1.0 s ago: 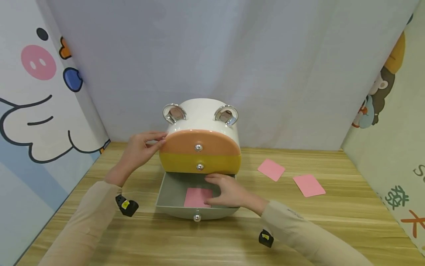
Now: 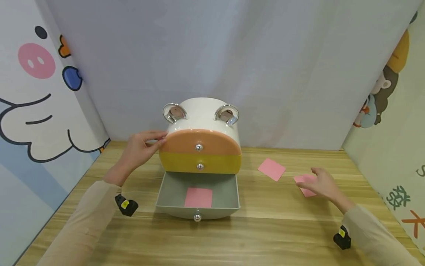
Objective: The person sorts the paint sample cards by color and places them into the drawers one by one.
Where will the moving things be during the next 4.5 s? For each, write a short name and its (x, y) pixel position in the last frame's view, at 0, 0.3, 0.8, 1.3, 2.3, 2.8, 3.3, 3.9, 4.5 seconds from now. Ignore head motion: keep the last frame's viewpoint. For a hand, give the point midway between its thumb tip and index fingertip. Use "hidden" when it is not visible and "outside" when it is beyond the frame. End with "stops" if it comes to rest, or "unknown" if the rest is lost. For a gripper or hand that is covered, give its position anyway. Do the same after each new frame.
pink paint sample card: (309, 185) (308, 184) (306, 184) (301, 176) (237, 185) (216, 191) (211, 193) (206, 198) (206, 198)
right hand: (296, 173) (300, 187) (300, 189) (296, 176) (237, 183) (217, 188) (214, 186) (236, 174) (273, 167)

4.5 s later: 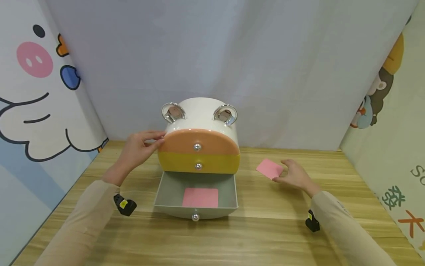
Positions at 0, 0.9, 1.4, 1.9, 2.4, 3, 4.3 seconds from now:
pink paint sample card: (270, 169) (268, 169) (267, 171) (268, 173) (266, 174) (233, 188) (207, 195)
right hand: (271, 167) (267, 170) (267, 170) (271, 168) (270, 168) (238, 176) (213, 184)

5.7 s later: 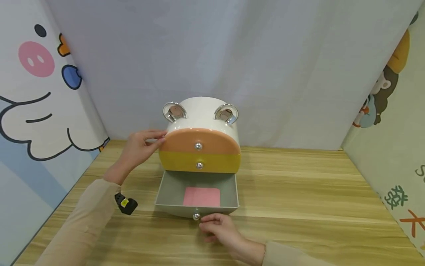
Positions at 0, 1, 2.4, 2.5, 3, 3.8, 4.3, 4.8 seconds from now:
gray-green drawer with silver knob: (197, 199) (198, 199) (198, 187) (198, 185) (200, 180) stops
right hand: (199, 218) (197, 212) (197, 190) (198, 188) (200, 181) stops

